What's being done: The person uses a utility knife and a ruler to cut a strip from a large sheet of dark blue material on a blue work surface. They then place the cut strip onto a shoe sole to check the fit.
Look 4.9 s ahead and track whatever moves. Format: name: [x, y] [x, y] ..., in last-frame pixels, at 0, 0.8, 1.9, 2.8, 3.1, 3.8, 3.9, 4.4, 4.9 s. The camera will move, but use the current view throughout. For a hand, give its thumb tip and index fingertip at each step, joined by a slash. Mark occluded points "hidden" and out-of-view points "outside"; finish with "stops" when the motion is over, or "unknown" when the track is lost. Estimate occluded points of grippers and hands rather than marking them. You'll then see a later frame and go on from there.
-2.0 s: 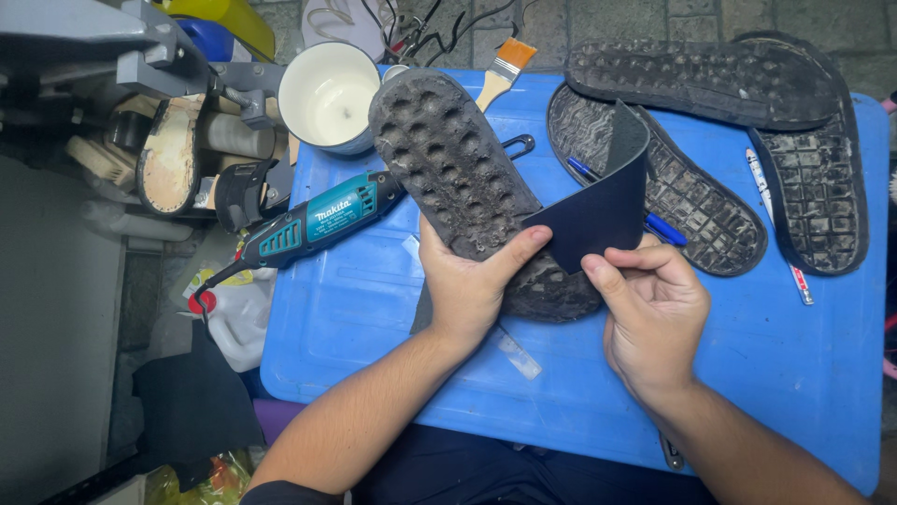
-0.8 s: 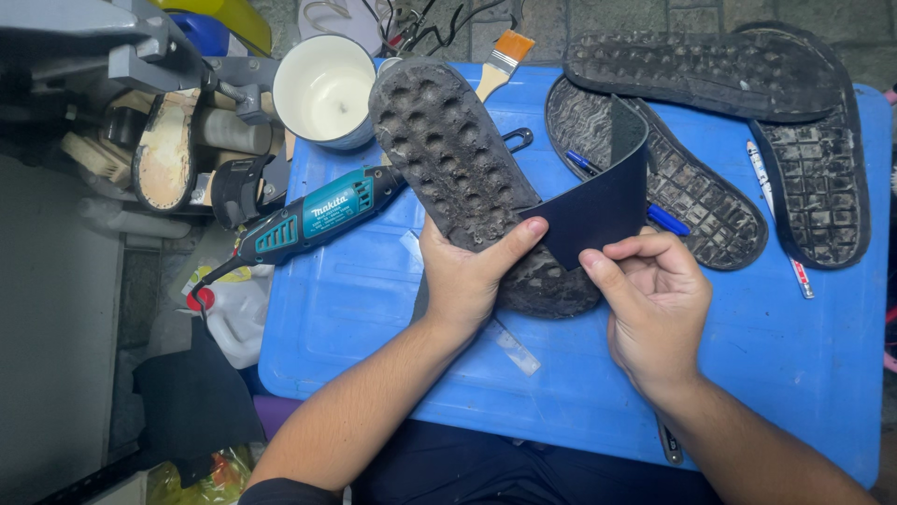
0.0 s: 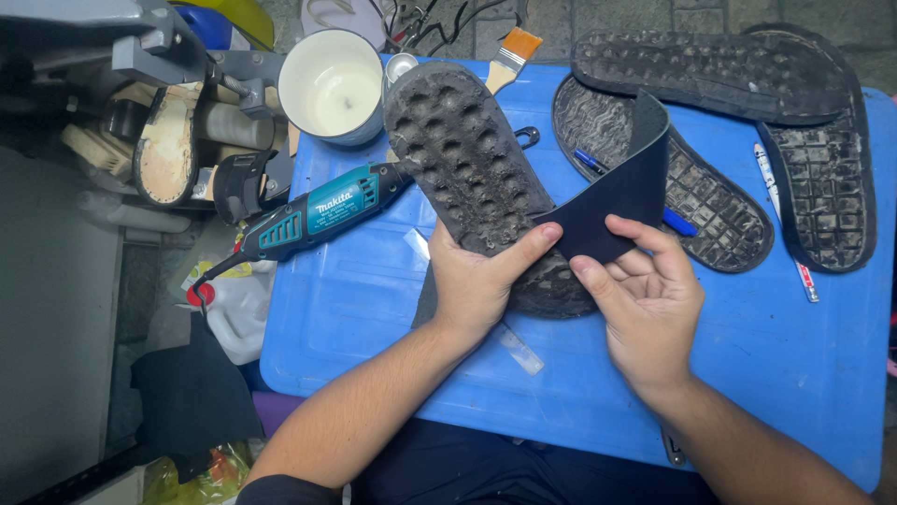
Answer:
black rubber sandal sole: [484, 189] [467, 220] [481, 207] [560, 327] [573, 305] [625, 235] [623, 235] [623, 233] [631, 270]
dark blue leather strip: [619, 196] [559, 180] [571, 224] [509, 206] [507, 210] [587, 164] [579, 171] [601, 169] [589, 193]
left hand: [550, 230]/[523, 206] [553, 263]/[539, 236] [552, 245]/[540, 215] [559, 296]/[585, 283] [573, 284]/[594, 272] [513, 224]/[509, 206] [515, 206]/[502, 180] [529, 206]/[538, 172] [548, 221]/[528, 189]
right hand: [584, 267]/[611, 220] [584, 272]/[599, 237] [586, 266]/[597, 240] [622, 247]/[597, 217] [605, 274]/[591, 217] [657, 219]/[669, 164] [655, 222]/[668, 166] [656, 222]/[665, 163] [620, 240]/[588, 214]

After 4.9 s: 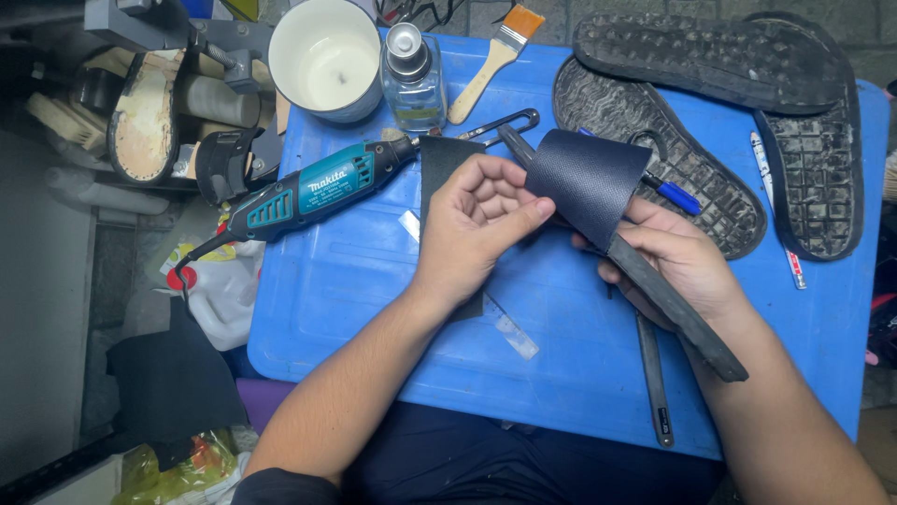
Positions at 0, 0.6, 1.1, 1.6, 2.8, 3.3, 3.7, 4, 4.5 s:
black rubber sandal sole: [626, 258] [637, 276] [626, 288] [627, 308] [625, 304] [590, 290] stops
dark blue leather strip: [589, 180] [589, 212] [589, 232] [595, 249] [582, 235] [593, 223] [602, 215] stops
left hand: [549, 205]/[529, 174] [545, 244]/[564, 225] [549, 258]/[565, 241] [574, 266]/[567, 246] [587, 271]/[511, 215] [593, 274]/[522, 224] [560, 224]/[550, 206] [558, 207]/[548, 212] [567, 240]/[548, 211]
right hand: [617, 228]/[585, 202] [616, 247]/[580, 234] [614, 252]/[567, 257] [586, 256]/[540, 314] [616, 273]/[592, 271] [622, 266]/[626, 245] [620, 254]/[639, 245] [619, 254]/[641, 245] [616, 259]/[629, 239]

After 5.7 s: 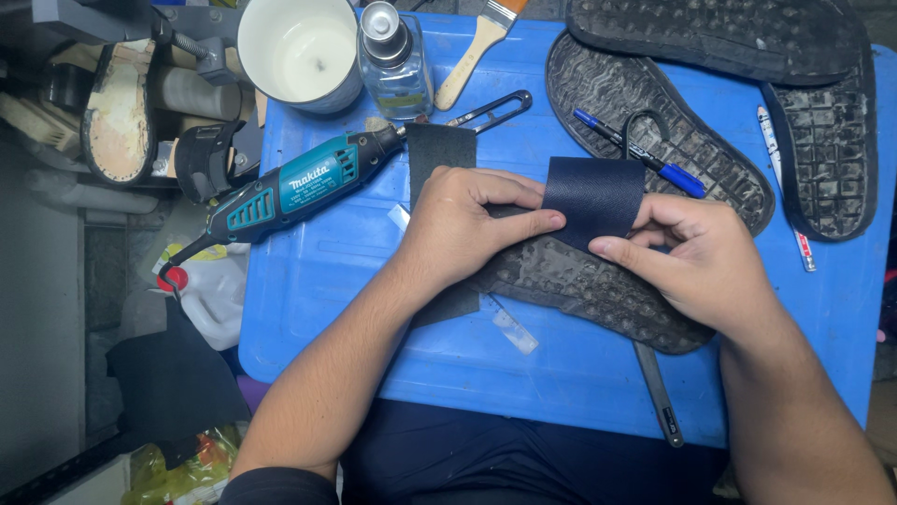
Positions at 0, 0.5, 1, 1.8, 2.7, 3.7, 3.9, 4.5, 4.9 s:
dark blue leather strip: [594, 198] [594, 202] [588, 205] [581, 212] [596, 170] [682, 165] [652, 174] [637, 164] [640, 172]
left hand: [561, 221]/[548, 201] [566, 237]/[547, 204] [569, 254]/[548, 224] [558, 255]/[546, 225] [592, 257]/[582, 184] [550, 210]/[561, 185] [539, 184]/[542, 150] [505, 165]/[521, 136] [487, 147]/[519, 139]
right hand: [604, 249]/[615, 250] [601, 255]/[612, 254] [596, 267]/[593, 234] [615, 251]/[601, 215] [596, 294]/[571, 216] [736, 169]/[799, 113] [769, 160]/[764, 137] [770, 159]/[769, 133] [760, 156]/[774, 139]

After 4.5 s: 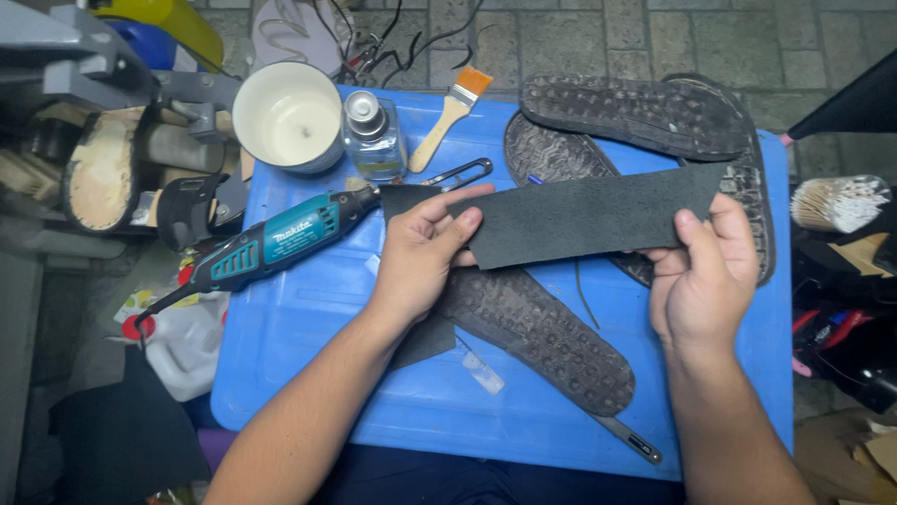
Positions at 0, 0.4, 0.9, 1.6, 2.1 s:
dark blue leather strip: [586, 216] [588, 222] [593, 224] [643, 205] [654, 197]
left hand: [475, 214]/[488, 189] [459, 199]/[487, 191] [472, 210]/[489, 193] [505, 295]/[504, 231] [483, 324]/[525, 239]
right hand: [690, 214]/[687, 194] [682, 212]/[691, 199] [684, 209]/[696, 198] [712, 192]/[726, 162] [628, 256]/[604, 205]

